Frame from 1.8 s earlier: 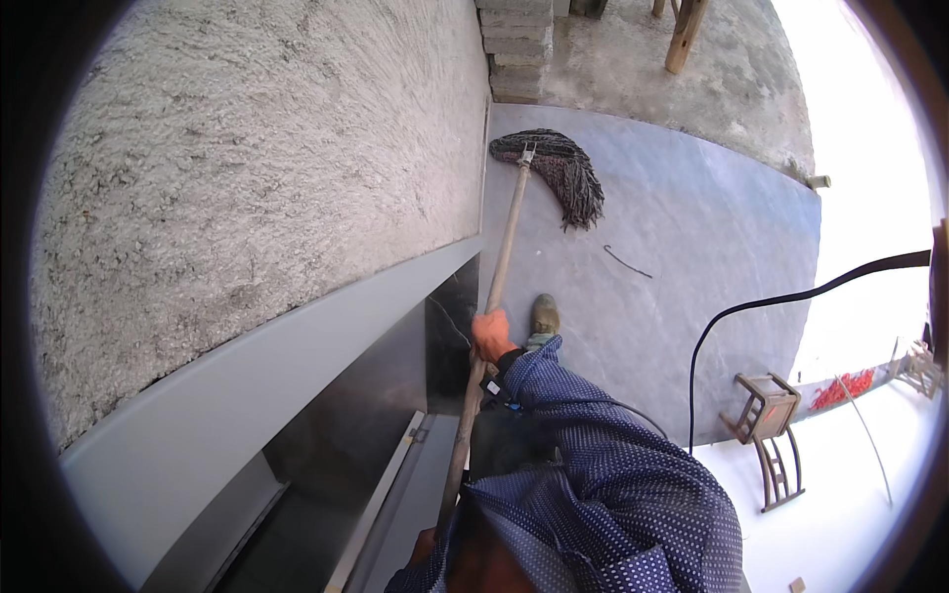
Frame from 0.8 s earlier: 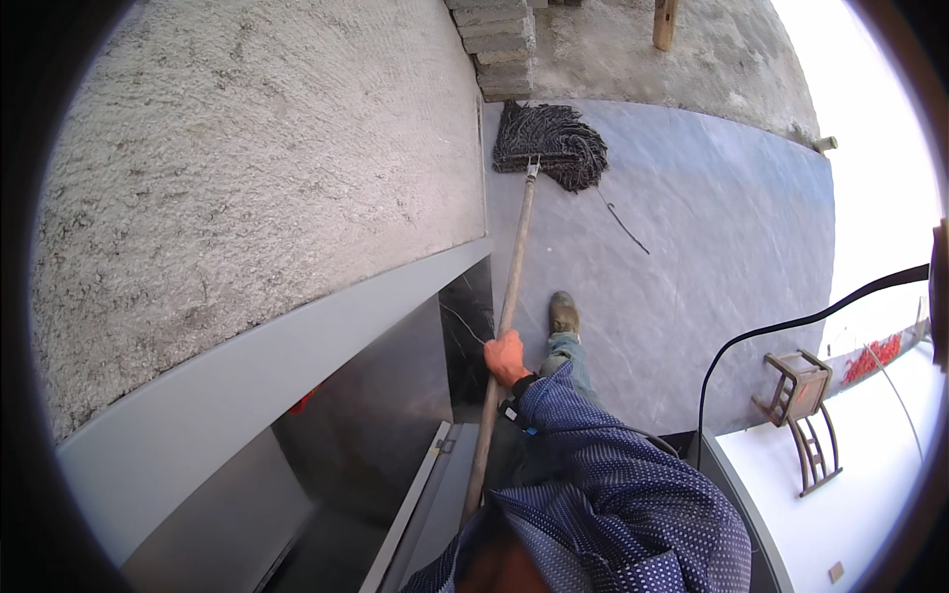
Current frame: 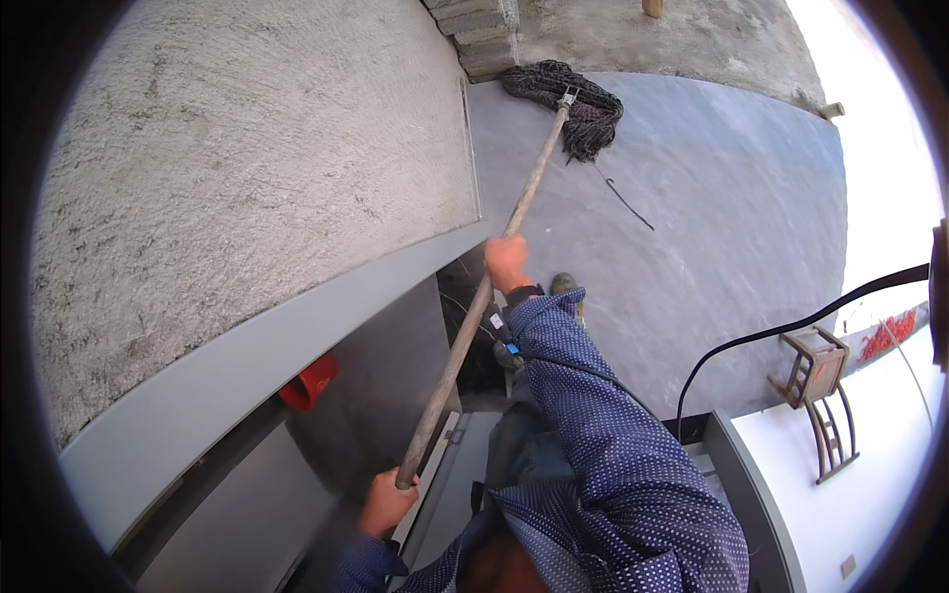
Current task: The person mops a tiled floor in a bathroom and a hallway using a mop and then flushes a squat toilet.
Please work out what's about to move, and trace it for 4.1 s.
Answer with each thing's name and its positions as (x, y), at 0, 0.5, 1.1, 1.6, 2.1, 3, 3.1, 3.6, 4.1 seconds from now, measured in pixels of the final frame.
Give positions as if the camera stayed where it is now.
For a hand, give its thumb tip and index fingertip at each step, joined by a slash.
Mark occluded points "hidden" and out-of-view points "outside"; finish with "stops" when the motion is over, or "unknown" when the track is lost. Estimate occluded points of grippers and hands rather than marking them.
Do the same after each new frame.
string mop with wooden handle: (516, 219) (632, 208) (541, 285) (437, 348) (419, 345) (625, 446) (617, 442) (514, 417) (379, 407)
left hand: (416, 488)/(417, 486) (472, 435)/(473, 430) (379, 496)/(375, 490) (269, 481)/(261, 469) (202, 426)/(188, 409) (478, 455)/(480, 442) (461, 451)/(465, 437) (312, 405)/(315, 391) (190, 375)/(191, 369)
right hand: (493, 240)/(496, 244) (609, 225)/(605, 230) (505, 320)/(510, 321) (376, 377)/(389, 378) (386, 323)/(385, 328) (606, 412)/(600, 414) (592, 406)/(586, 409) (463, 379)/(457, 378) (349, 352)/(345, 355)

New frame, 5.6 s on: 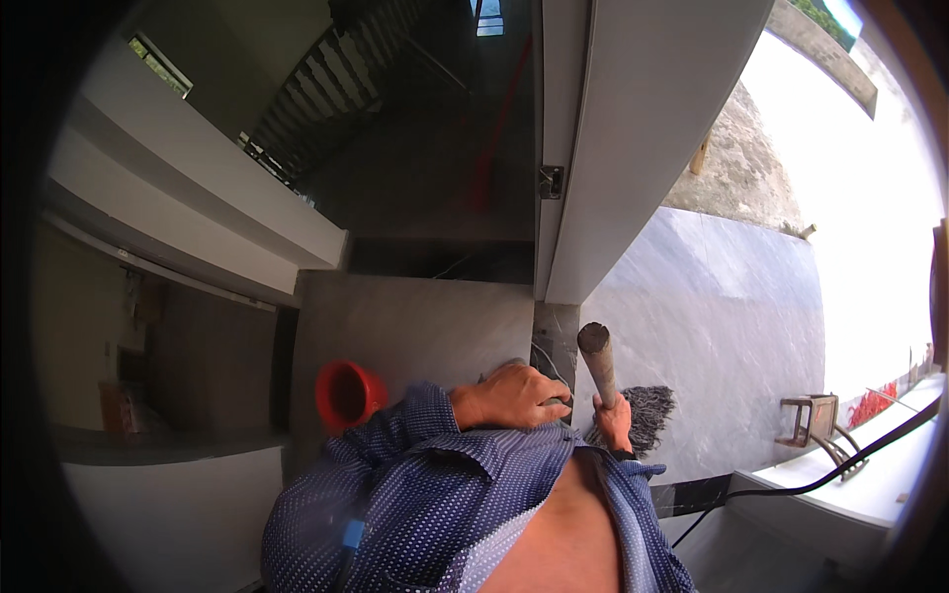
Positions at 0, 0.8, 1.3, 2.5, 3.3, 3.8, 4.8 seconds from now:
string mop with wooden handle: (608, 391) (616, 389) (580, 352) (473, 236) (262, 242) (207, 393) (287, 455)
left hand: (565, 413)/(565, 398) (536, 401)/(536, 392) (428, 361)/(426, 357) (343, 238)/(344, 244) (277, 347)/(282, 351) (231, 387)/(232, 398) (250, 380)/(264, 392)
right hand: (597, 400)/(604, 401) (592, 397)/(600, 401) (554, 373)/(565, 390) (462, 272)/(472, 280) (270, 273)/(277, 265) (215, 391)/(217, 383) (338, 427)/(334, 431)

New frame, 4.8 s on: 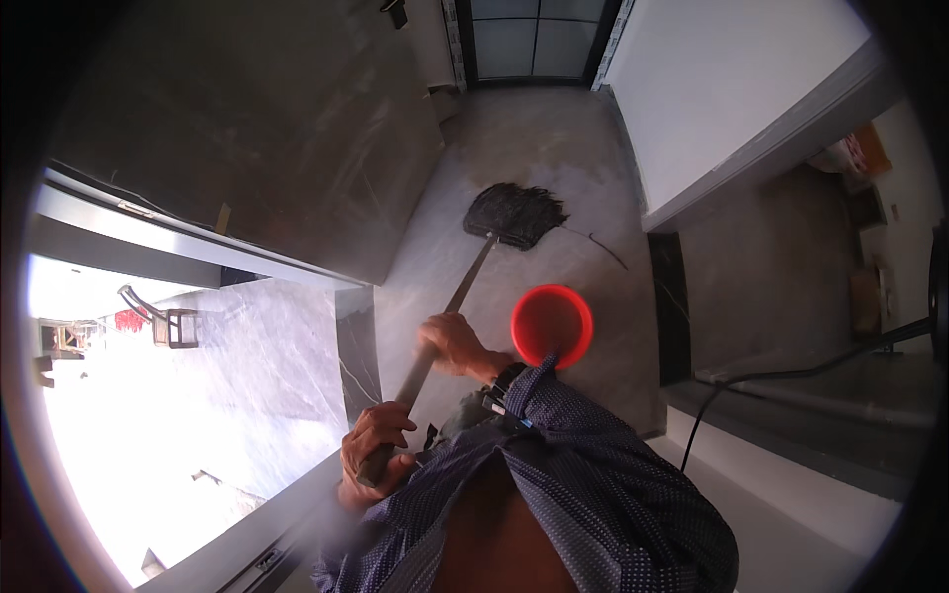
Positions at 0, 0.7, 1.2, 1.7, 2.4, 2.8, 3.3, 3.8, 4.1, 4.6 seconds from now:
string mop with wooden handle: (457, 301) (471, 308) (462, 247) (448, 147) (504, 80) (516, 82) (511, 96) (511, 64) (508, 55) (494, 35)
left hand: (427, 458)/(405, 442) (422, 488)/(415, 475) (416, 398)/(418, 391) (411, 208)/(417, 214) (493, 129)/(491, 130) (507, 130)/(497, 130) (495, 148)/(492, 147) (489, 111)/(487, 114) (494, 96)/(490, 102) (477, 72)/(473, 80)
right hand: (425, 351)/(429, 344) (448, 392)/(440, 376) (443, 317)/(439, 307) (438, 194)/(443, 172) (490, 114)/(489, 120) (500, 118)/(501, 123) (487, 139)/(488, 146) (494, 104)/(501, 118) (509, 45)/(510, 47) outside

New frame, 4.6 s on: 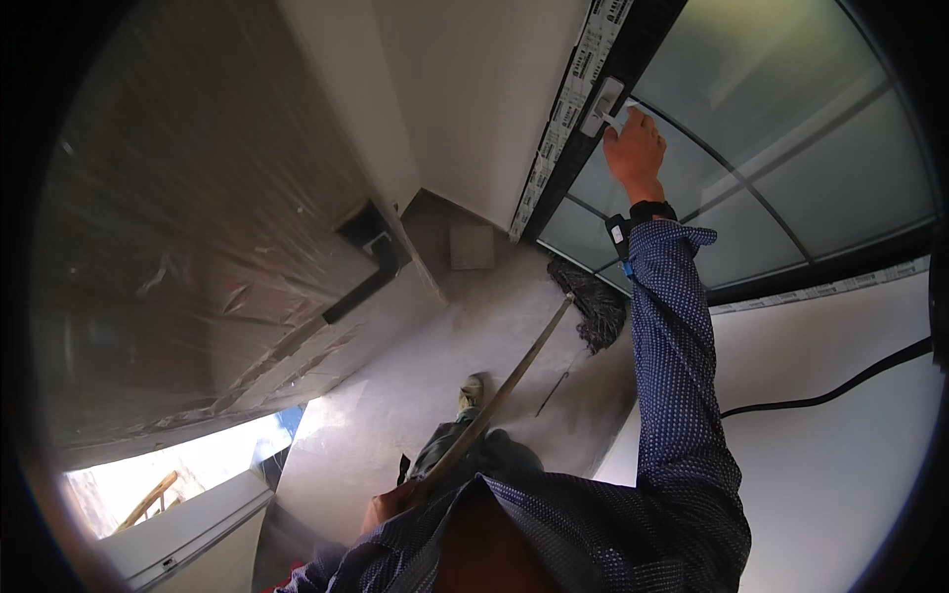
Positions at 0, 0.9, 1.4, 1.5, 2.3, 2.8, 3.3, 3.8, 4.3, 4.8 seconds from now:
string mop with wooden handle: (519, 374) (523, 337) (547, 322) (549, 320) (569, 308) (584, 301) (594, 296) (567, 361) (447, 437) (428, 414)
black-framed frosted glass door: (749, 170) (731, 166) (719, 173) (735, 194) stops
left hand: (420, 496)/(416, 484) (415, 475)/(406, 460) (441, 446)/(434, 430) (446, 446)/(438, 430) (489, 427)/(476, 410) (515, 412)/(502, 398) (534, 427)/(521, 403) (427, 519)/(422, 507) outside (319, 575)/(313, 577)
right hand: (615, 126)/(630, 112) (605, 92)/(620, 91) (545, 321)/(559, 320) (532, 332)/(538, 336) (538, 332)/(543, 330) (555, 319)/(562, 320) (577, 304)/(579, 312) (532, 380)/(535, 394) (389, 496)/(392, 501) (391, 441)/(391, 446)

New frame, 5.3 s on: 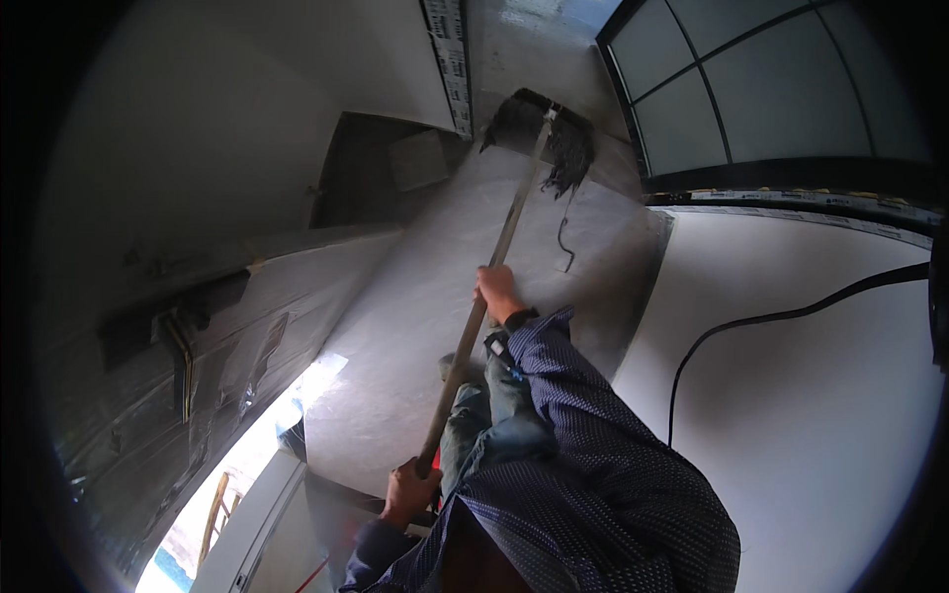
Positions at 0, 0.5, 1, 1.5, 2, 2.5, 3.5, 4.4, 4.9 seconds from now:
string mop with wooden handle: (501, 249) (506, 227) (482, 243) (489, 230) (594, 61) outside outside (570, 67) (584, 42)
black-framed frosted glass door: (749, 62) (749, 62) (749, 62) (749, 62) (795, 33) (785, 25) (789, 16) (792, 27) (791, 41)
left hand: (437, 473)/(428, 473) (439, 467)/(426, 466) (414, 446)/(399, 437) (377, 438)/(371, 383) (266, 220)/(328, 189) outside outside (461, 319)/(459, 285) (515, 178)/(509, 187)
right hand: (476, 271)/(478, 281) (479, 248)/(481, 261) (483, 270)/(489, 290) (537, 269)/(537, 284) (833, 75)/(831, 85) (805, 64)/(822, 77) (803, 58)/(818, 65) (802, 70)/(815, 81) (794, 79)/(805, 89)

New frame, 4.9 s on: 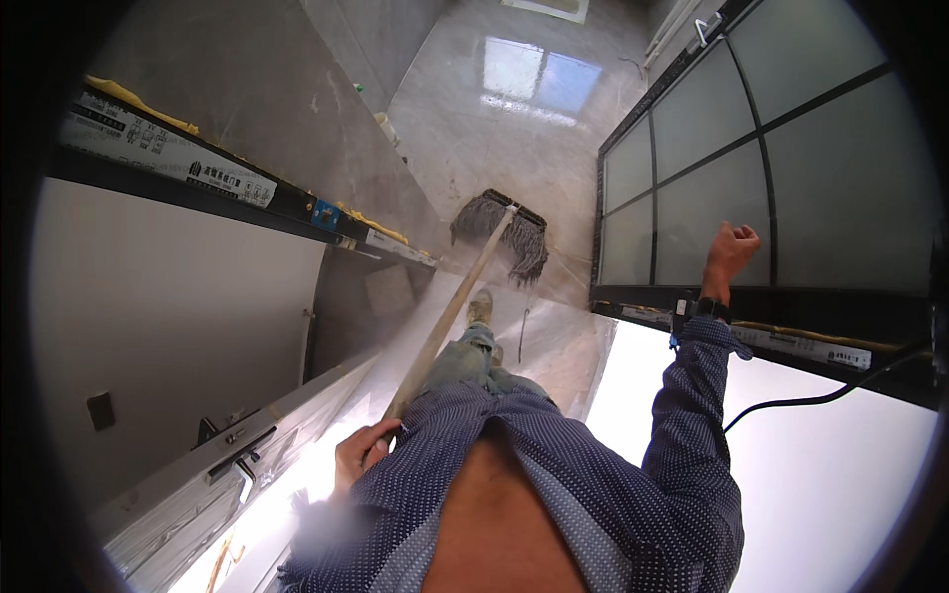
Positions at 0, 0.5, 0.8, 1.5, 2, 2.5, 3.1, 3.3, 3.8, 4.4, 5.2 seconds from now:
string mop with wooden handle: (458, 301) (484, 261) (501, 219) (533, 138) (569, 98) (586, 74) (600, 38) (599, 33) (603, 21) (609, 7) outside
black-framed frosted glass door: (734, 175) (735, 180) (737, 182) (738, 187) (733, 196) (733, 201) (736, 141) (734, 144) (736, 126) (734, 110) (734, 112)
left hand: (386, 438)/(394, 425) (419, 402)/(431, 381) (448, 327)/(459, 311) (502, 198)/(509, 191) (545, 157)/(551, 152) (570, 124)/(576, 120) (593, 74)/(597, 75) (594, 68)/(599, 69) (594, 51)/(598, 52) (598, 35)/(602, 36) (591, 14)/(595, 16)
right hand: (727, 223)/(743, 227) (716, 225)/(732, 230) (721, 223)/(737, 229) (716, 221)/(733, 229) (690, 198)/(707, 205) (685, 176)/(699, 182) (717, 72)/(727, 83) (720, 80)/(726, 88) (723, 83)/(730, 92) (713, 79)/(710, 89) (710, 81)/(705, 91)

